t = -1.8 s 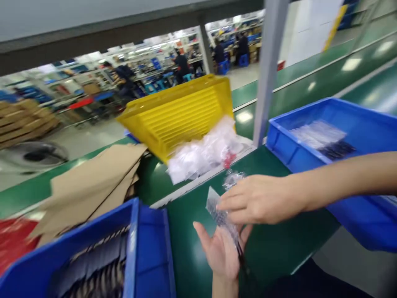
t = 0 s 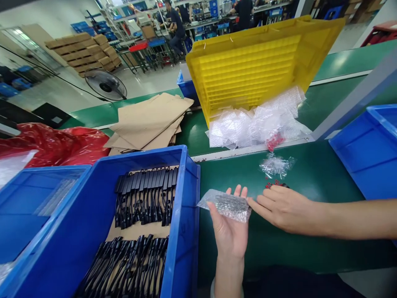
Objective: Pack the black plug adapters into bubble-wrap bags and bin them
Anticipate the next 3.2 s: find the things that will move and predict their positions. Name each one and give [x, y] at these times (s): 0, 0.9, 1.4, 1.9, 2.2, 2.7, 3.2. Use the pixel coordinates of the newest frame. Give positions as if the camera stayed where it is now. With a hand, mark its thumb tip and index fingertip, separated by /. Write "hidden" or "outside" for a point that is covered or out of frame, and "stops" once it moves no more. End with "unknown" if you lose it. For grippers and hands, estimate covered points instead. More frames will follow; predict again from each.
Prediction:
clear bubble-wrap bag: [225, 205] [208, 206] [210, 206] [221, 205] [229, 210] [253, 236] [264, 266]
black plug adapter: [247, 211] [246, 223] [248, 224] [244, 217] [241, 213] [260, 236] [265, 255]
left hand: [210, 198]/[228, 187] [199, 200]/[205, 186] [193, 201]/[205, 188] [218, 204]/[229, 192] [237, 208]/[242, 193] [231, 205]/[247, 201] [269, 258]/[269, 249]
right hand: [267, 207]/[250, 203] [295, 252]/[268, 238] [294, 254]/[269, 240] [289, 247]/[267, 233] [284, 233]/[266, 223] [304, 258]/[291, 246] [298, 257]/[285, 246]

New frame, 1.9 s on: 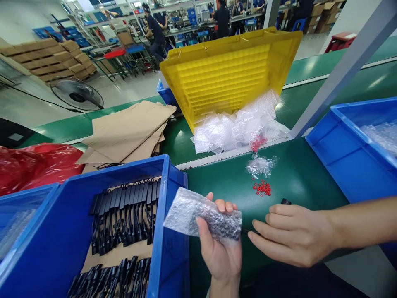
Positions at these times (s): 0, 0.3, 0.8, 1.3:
clear bubble-wrap bag: [203, 216] [213, 219] [236, 243] [248, 274]
black plug adapter: [227, 225] [225, 220] [243, 243] [249, 262]
left hand: [200, 215]/[211, 200] [220, 216]/[226, 199] [216, 213]/[233, 206] [252, 264]/[255, 253]
right hand: [271, 249]/[251, 237] [265, 236]/[249, 227] [283, 259]/[272, 248] [276, 259]/[267, 249]

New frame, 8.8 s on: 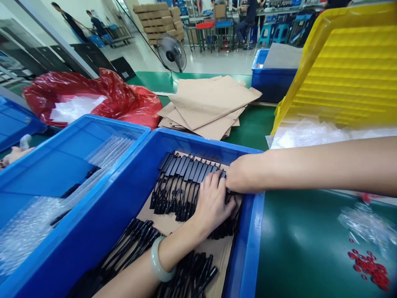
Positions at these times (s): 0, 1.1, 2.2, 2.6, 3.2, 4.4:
left hand: [230, 196]/[229, 181] outside outside outside outside outside
right hand: [232, 183]/[233, 185] [228, 183]/[241, 186] [228, 254]/[243, 251] [228, 254]/[243, 251] [229, 253]/[241, 250] outside

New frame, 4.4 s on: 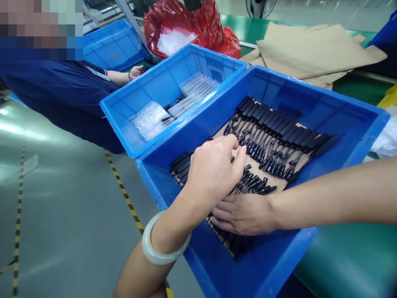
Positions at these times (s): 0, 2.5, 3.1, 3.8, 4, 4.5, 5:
bunch of black plug adapters: [231, 232] [371, 259] stops
black plug adapter with cable: hidden hidden hidden [383, 233] [383, 233] [391, 232] [357, 216]
left hand: [241, 149]/[236, 156] outside [396, 262]/[387, 256] outside outside outside outside/[393, 222]
right hand: [232, 227]/[214, 222] outside outside outside outside outside outside

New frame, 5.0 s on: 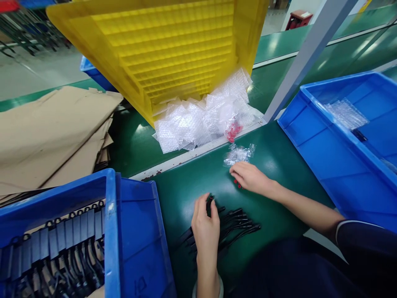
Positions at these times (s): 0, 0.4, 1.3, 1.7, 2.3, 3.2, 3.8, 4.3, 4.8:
left hand: [212, 202]/[210, 195] [225, 209]/[228, 207] [231, 208]/[232, 205] [230, 210]/[233, 202] [221, 205]/[221, 199] [238, 212]/[239, 211] [234, 211]/[233, 209] [234, 212]/[234, 200] [231, 209]/[231, 207]
right hand: [232, 175]/[231, 177] [234, 171]/[234, 174] [235, 200]/[235, 203] [234, 201]/[235, 204] [242, 173]/[240, 176] [246, 188]/[244, 190] [236, 201]/[236, 204] [235, 203]/[235, 208] [235, 210]/[231, 214]

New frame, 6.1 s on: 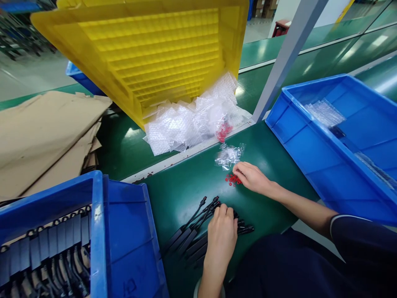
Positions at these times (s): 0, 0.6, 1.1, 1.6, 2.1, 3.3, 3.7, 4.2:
left hand: [231, 219]/[233, 218] [230, 228]/[236, 230] [227, 207]/[229, 207] [223, 205]/[222, 196] [223, 205]/[222, 199] [230, 226]/[234, 226] [226, 219]/[226, 211] [224, 218]/[224, 213]
right hand: [236, 171]/[235, 176] [234, 189]/[231, 192] [231, 197]/[229, 201] [226, 194]/[224, 198] [225, 198]/[223, 200] [228, 173]/[228, 176] [229, 168]/[227, 171] [226, 168]/[224, 173]

